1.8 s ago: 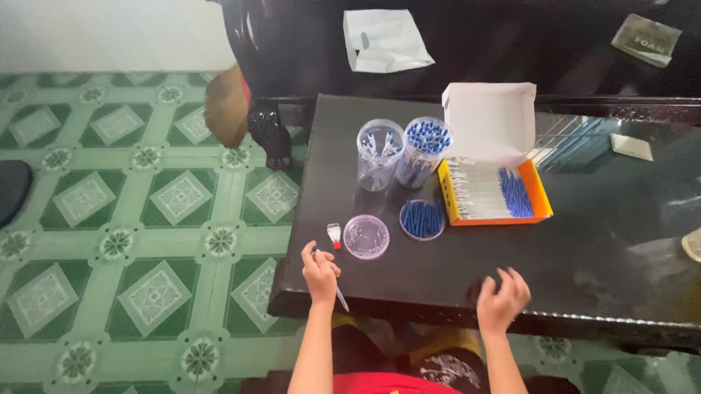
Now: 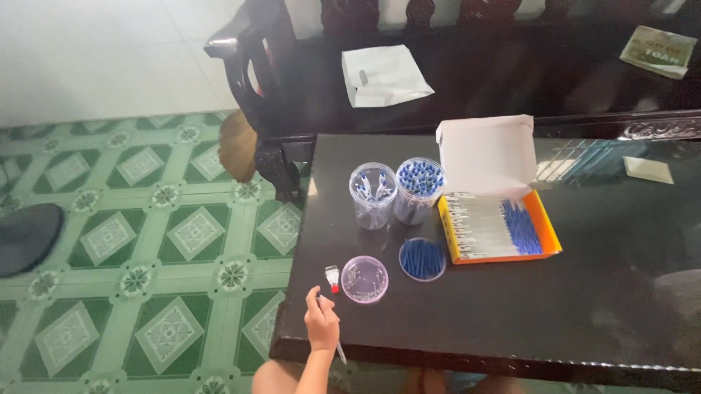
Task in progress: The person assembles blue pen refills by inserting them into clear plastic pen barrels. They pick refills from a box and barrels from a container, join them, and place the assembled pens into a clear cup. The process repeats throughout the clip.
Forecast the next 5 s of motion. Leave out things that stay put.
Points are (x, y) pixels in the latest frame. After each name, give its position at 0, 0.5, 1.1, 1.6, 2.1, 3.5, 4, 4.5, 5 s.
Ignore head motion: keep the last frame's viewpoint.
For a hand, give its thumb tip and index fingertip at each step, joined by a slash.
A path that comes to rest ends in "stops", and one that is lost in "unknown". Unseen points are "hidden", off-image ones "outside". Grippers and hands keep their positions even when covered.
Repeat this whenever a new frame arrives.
clear cup partly filled with pens: (372, 196) (372, 196) (372, 196) (372, 196) (372, 196) (372, 235) stops
clear cup full of pens: (417, 190) (417, 190) (417, 190) (417, 190) (417, 190) (420, 196) (424, 217) (425, 237) (425, 237)
orange cardboard box with white lid: (496, 221) (496, 221) (496, 221) (496, 221) (496, 221) (496, 221) (496, 221) (496, 221) (500, 236)
round dish of blue pen parts: (422, 259) (422, 259) (422, 259) (422, 259) (422, 259) (422, 259) (422, 259) (427, 297) (426, 296)
assembled clear and blue pen: (333, 331) (333, 332) (337, 330) (399, 347) (405, 319) hidden hidden hidden hidden
left hand: (322, 299)/(320, 286) (322, 299)/(319, 286) (325, 297)/(321, 283) (380, 315)/(386, 313) (392, 275)/(397, 273) (349, 220)/(355, 204) (350, 219)/(355, 202) (352, 220)/(356, 203) (355, 278)/(351, 271)

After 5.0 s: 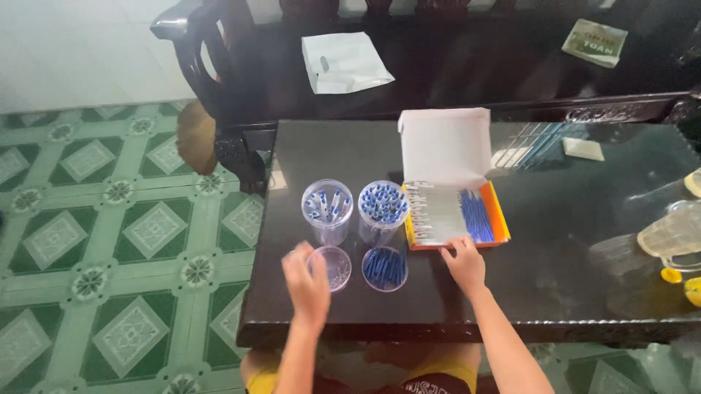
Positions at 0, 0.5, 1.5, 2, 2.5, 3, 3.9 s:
orange cardboard box with white lid: (452, 210) (455, 242) (456, 248) stops
clear pen barrel with white clip: hidden hidden hidden hidden (442, 272) (474, 250) (499, 248)
short blue pen plunger: hidden hidden hidden hidden (383, 277) (316, 267) (318, 252)
left hand: (314, 252)/(310, 245) (354, 302)/(356, 295) (374, 271)/(373, 266) (372, 272)/(373, 270) (388, 283)/(391, 283) (323, 278)/(330, 271) (330, 264)/(324, 264)
right hand: (439, 248)/(445, 244) (450, 288)/(444, 283) (434, 276)/(426, 271) (443, 261)/(447, 249) (438, 270)/(439, 265) (474, 247)/(475, 249) (485, 238)/(489, 247)

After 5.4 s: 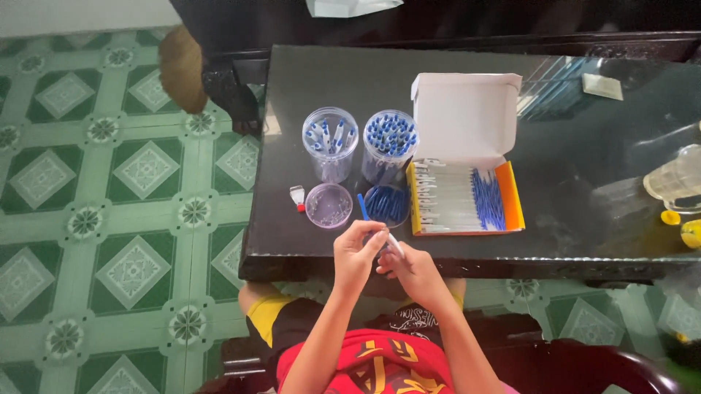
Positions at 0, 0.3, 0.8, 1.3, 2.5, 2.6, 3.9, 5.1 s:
clear pen barrel with white clip: (401, 254) (400, 255) (368, 261) (382, 277) (336, 275) (337, 277) (401, 303) (417, 303)
thin blue pen refill: hidden hidden (469, 243) (418, 252) hidden hidden hidden hidden
short blue pen plunger: (363, 208) (373, 217) (367, 218) (398, 234) (379, 261) (382, 265) (369, 275) hidden
left hand: (387, 234)/(387, 229) (398, 245)/(396, 240) (390, 248)/(388, 238) (412, 262)/(414, 249) (353, 270)/(374, 261) (353, 273)/(375, 264) (364, 268)/(374, 267) (412, 265)/(419, 264)
right hand: (386, 255)/(382, 261) (384, 260)/(383, 269) (488, 235)/(479, 229) (419, 251)/(410, 250) (406, 273)/(390, 256) (409, 275)/(391, 258) (376, 290)/(385, 252) (416, 273)/(410, 238)

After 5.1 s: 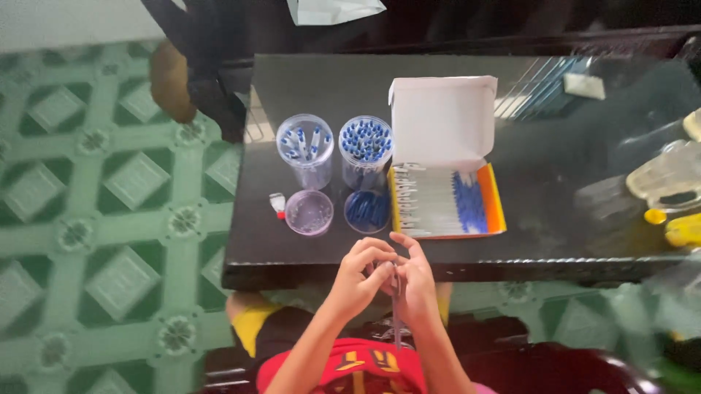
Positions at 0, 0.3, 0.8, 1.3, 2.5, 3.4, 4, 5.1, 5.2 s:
clear pen barrel with white clip: (396, 304) (416, 290) (382, 234) (338, 144) hidden hidden hidden hidden hidden
clear pen barrel with white clip: hidden hidden hidden hidden hidden hidden (443, 221) (399, 243) (397, 248)
thin blue pen refill: hidden hidden hidden hidden hidden (475, 203) hidden hidden (403, 258)
left hand: (390, 265)/(397, 265) (402, 261)/(409, 243) (297, 246)/(267, 236) (301, 251)/(267, 237) (299, 246)/(266, 232) (322, 227)/(312, 221) (320, 228)/(317, 226) (363, 226)/(368, 224) (364, 229)/(369, 228)
right hand: (397, 274)/(391, 238) (415, 254)/(409, 228) (408, 216)/(412, 205) (353, 146)/(354, 134) (450, 210)/(468, 189) (475, 215)/(476, 212) (439, 225)/(439, 218) (403, 249)/(394, 247) (400, 253)/(393, 251)

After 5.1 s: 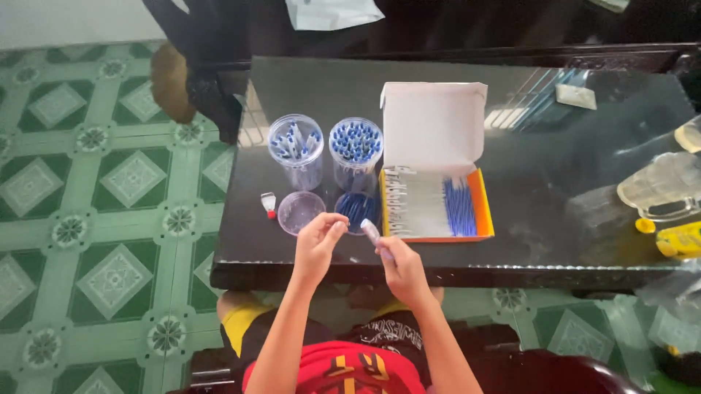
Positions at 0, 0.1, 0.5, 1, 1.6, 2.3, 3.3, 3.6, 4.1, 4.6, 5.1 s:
clear pen barrel with white clip: (380, 243) (377, 248) (374, 250) (364, 253) (342, 265) (319, 286) (323, 306) (326, 306) (327, 317) (339, 322) (328, 317)
thin blue pen refill: hidden (383, 258) (379, 263) (367, 264) (354, 272) (383, 257) (388, 237) (391, 241) (387, 247) (379, 262) (351, 257)
left hand: (342, 225)/(348, 222) (343, 227)/(349, 227) (343, 232)/(346, 236) (345, 233)/(344, 240) (328, 236)/(336, 246) (333, 237)/(350, 240) (352, 264)/(371, 255) (357, 268)/(373, 261) (361, 276)/(369, 279) (364, 286)/(370, 285) (345, 272)/(350, 281)
right hand: (383, 249)/(375, 247) (380, 253)/(373, 251) (379, 254)/(374, 253) (368, 260)/(364, 257) (344, 271)/(341, 272) (377, 259)/(371, 251) (385, 230)/(374, 242) (390, 233)/(376, 245) (379, 242)/(373, 254) (367, 267)/(370, 264) (363, 225)/(361, 227)

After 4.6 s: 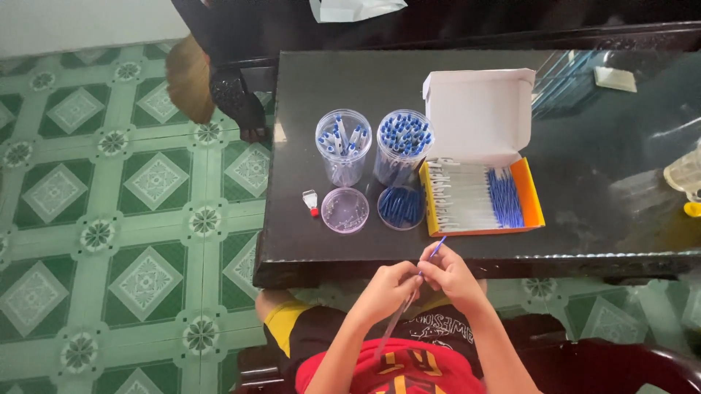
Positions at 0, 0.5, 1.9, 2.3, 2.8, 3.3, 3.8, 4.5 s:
clear pen barrel with white clip: (395, 318) (382, 313) (390, 296) hidden hidden hidden hidden hidden
thin blue pen refill: (432, 257) (401, 253) (411, 261) (405, 255) (409, 260) (411, 264) stops
short blue pen plunger: hidden hidden (435, 222) (437, 221) (444, 244) (446, 231) (438, 234) (430, 243)
left hand: (419, 282)/(424, 281) (396, 268)/(401, 277) (403, 272)/(407, 282) (396, 271)/(401, 281) (398, 275)/(401, 282) (400, 278)/(402, 285) (396, 280)/(398, 290) (403, 280)/(406, 289)
right hand: (419, 262)/(421, 260) (412, 220)/(407, 222) (434, 225)/(430, 225) (436, 232)/(428, 220) (440, 246)/(429, 244) (443, 230)/(433, 226) (434, 233)/(426, 233) (425, 245)/(431, 226)

